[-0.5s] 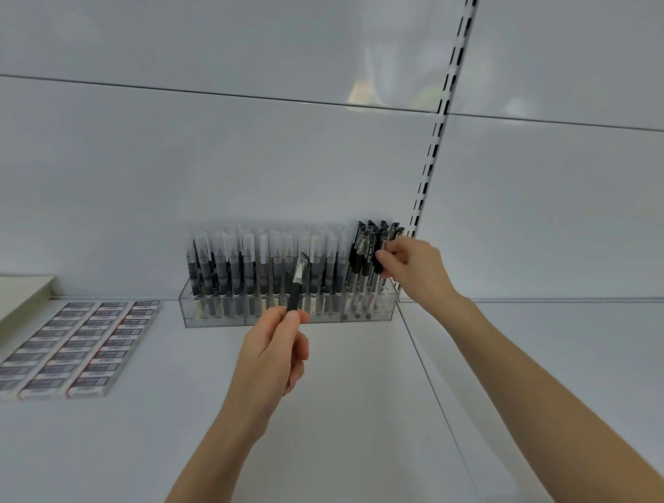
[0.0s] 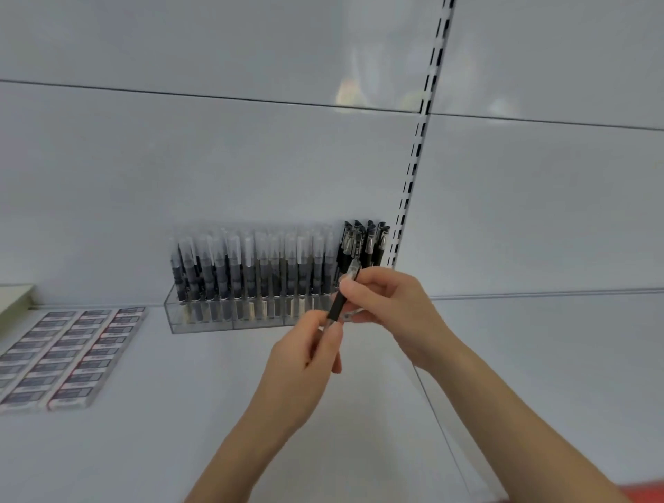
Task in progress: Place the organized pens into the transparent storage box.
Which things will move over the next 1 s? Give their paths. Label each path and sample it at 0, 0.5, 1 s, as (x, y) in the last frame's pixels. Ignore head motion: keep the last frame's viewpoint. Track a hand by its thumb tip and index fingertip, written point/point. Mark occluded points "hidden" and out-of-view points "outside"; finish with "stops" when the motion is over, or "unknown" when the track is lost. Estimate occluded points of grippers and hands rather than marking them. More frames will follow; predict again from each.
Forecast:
black-capped gel pen: (336, 307) (406, 240) (376, 269)
left hand: (337, 323)/(346, 334) (311, 394)/(293, 348) (310, 390)/(292, 348)
right hand: (338, 280)/(339, 293) (414, 214)/(417, 215) (380, 246)/(386, 248)

